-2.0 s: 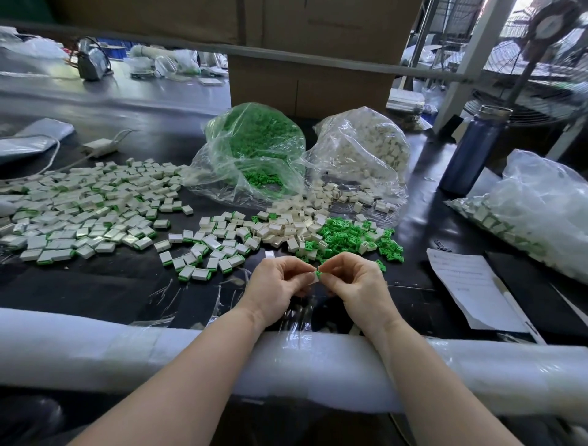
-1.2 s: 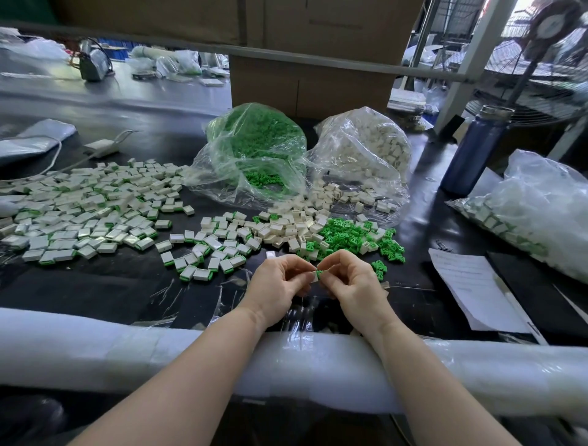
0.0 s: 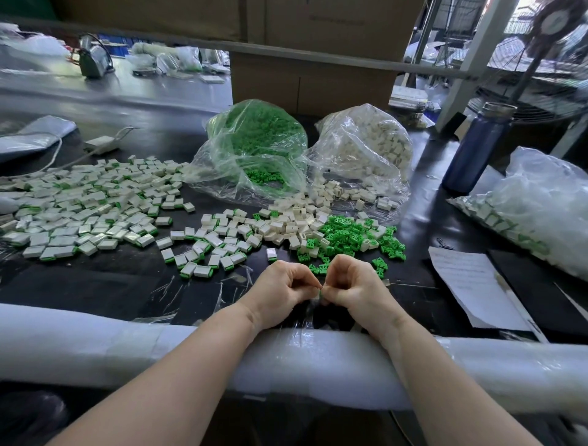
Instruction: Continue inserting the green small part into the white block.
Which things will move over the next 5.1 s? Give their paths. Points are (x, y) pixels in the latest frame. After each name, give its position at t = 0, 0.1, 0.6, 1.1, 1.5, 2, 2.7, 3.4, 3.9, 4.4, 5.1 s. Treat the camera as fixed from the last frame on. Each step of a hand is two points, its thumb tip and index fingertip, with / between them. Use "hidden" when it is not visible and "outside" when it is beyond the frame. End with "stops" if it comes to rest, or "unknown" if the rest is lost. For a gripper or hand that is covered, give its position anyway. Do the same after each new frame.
white block: (318, 294) (317, 296) (312, 275) (316, 281) (316, 280) (311, 275) (309, 277) (310, 277) (311, 278) (310, 274) (315, 272)
small green insert: hidden hidden (321, 274) (320, 274) (318, 274) (317, 274) (307, 275) hidden hidden hidden (319, 270)
left hand: (318, 290)/(324, 289) (319, 293)/(324, 291) (321, 281)/(319, 272) (317, 277)/(320, 276) (318, 277)/(319, 274) (311, 274)/(320, 273) (321, 284)/(328, 278) (321, 285)/(329, 280) (323, 286)/(329, 281) (323, 277)/(327, 276) (320, 271)/(320, 270)
right hand: (321, 292)/(328, 285) (321, 293)/(328, 287) (319, 270)/(322, 273) (317, 277)/(320, 284) (314, 277)/(319, 283) (318, 267)/(318, 270) (312, 272)/(305, 281) (314, 273)/(307, 284) (313, 273)/(310, 287) (312, 265)/(307, 279) (321, 266)/(322, 270)

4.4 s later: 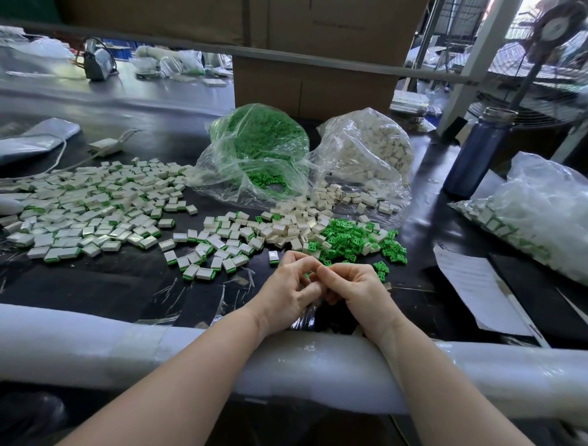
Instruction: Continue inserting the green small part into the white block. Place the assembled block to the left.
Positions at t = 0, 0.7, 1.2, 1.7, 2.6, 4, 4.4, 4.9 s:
heap of plain white blocks: (296, 223) (296, 223) (296, 223) (296, 223) (296, 223) (306, 227) (306, 236) (308, 241)
left hand: (325, 281)/(329, 280) (322, 274)/(322, 273) (289, 264)/(283, 251) (307, 262)/(286, 231) (285, 255)/(247, 236) (313, 256)/(309, 235) (290, 258)/(307, 227) (280, 260)/(300, 218)
right hand: (315, 268)/(309, 282) (323, 269)/(324, 273) (326, 270)/(329, 275) (357, 262)/(356, 256) (356, 267)/(362, 252) (352, 267)/(356, 255) stops

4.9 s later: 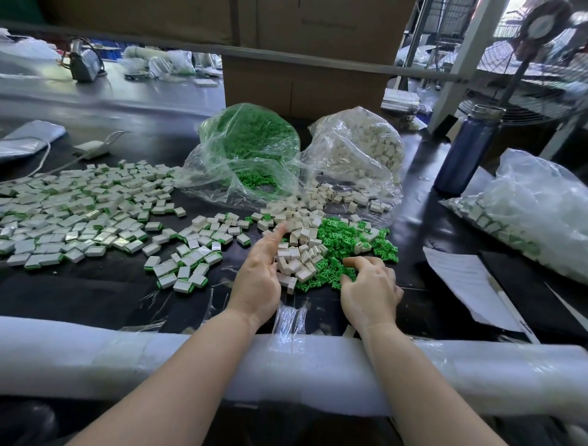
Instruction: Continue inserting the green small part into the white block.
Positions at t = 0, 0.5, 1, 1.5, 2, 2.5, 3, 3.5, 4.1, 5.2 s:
white block: hidden hidden hidden (300, 269) (301, 273) (301, 270) (312, 266) (311, 269) (312, 279) (310, 273)
small green insert: hidden hidden hidden (308, 277) (320, 267) (314, 271) (320, 265) (317, 270) (318, 276) hidden
left hand: (270, 262)/(289, 219) (302, 280)/(292, 278) (296, 272)/(292, 271) (301, 271)/(297, 267) (306, 276)/(313, 268) (301, 268)/(309, 259) (313, 264)/(313, 259) (309, 267)/(312, 264) (312, 274)/(319, 273) (310, 267)/(316, 276)
right hand: (344, 271)/(344, 255) (315, 281)/(307, 276) (299, 277)/(299, 271) (311, 269)/(312, 270) (316, 274)/(317, 263) (314, 272)/(315, 268) (321, 266)/(322, 264) (316, 270)/(319, 270) (314, 279)/(317, 268) (315, 273)/(317, 279)

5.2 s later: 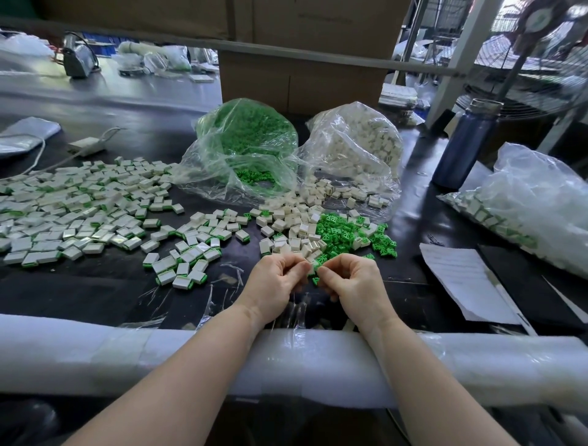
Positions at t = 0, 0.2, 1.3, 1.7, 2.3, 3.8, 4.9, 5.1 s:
left hand: (309, 262)/(315, 270) (311, 267)/(317, 274) (314, 266)/(318, 267) (312, 268)/(316, 266) (314, 273)/(317, 274) (321, 276)/(325, 272) (319, 272)/(318, 270) (314, 266)/(315, 262)
right hand: (315, 268)/(316, 274) (315, 272)/(317, 280) (317, 264)/(317, 266) (315, 266)/(316, 274) (315, 271)/(317, 280) (308, 264)/(301, 276) (314, 266)/(317, 266) (318, 260)/(320, 260)

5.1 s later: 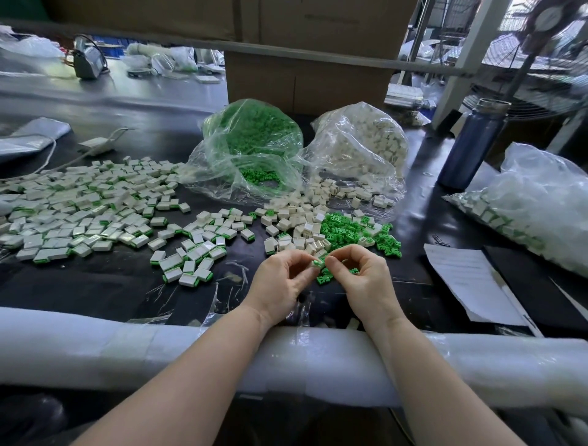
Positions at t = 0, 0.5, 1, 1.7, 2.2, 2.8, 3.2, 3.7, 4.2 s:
white block: (315, 265) hidden hidden (247, 252) stops
white block: hidden hidden hidden (296, 258) (314, 268) (314, 272) (314, 278) (313, 272) (315, 282)
left hand: (318, 265)/(319, 261) (256, 254)/(248, 237) (275, 255)/(272, 245) (295, 257)/(298, 247) (315, 271)/(316, 266) (314, 272)/(318, 269) (313, 275)/(322, 273) (313, 269)/(319, 266) (315, 279)/(322, 280)
right hand: (323, 259)/(325, 260) (324, 262)/(327, 266) (325, 272)/(323, 270) (322, 268)/(316, 259) (324, 265)/(323, 259) (317, 273)/(322, 273) (318, 277)/(320, 267) (316, 270)/(317, 268) (315, 282)/(321, 277)

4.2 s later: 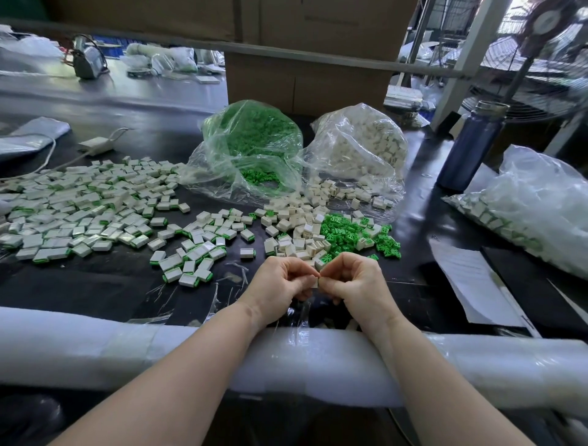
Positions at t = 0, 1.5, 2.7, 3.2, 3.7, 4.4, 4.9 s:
left hand: (315, 279)/(322, 280) (314, 280)/(321, 280) (317, 281)/(320, 282) (315, 275)/(322, 273) (320, 272)/(325, 269) (318, 282)/(326, 277) (319, 282)/(327, 277)
right hand: (315, 283)/(321, 278) (313, 277)/(318, 289) (315, 280)/(319, 286) (313, 272)/(318, 275) (312, 259)/(299, 274) (313, 270)/(307, 278) (314, 269)/(309, 280)

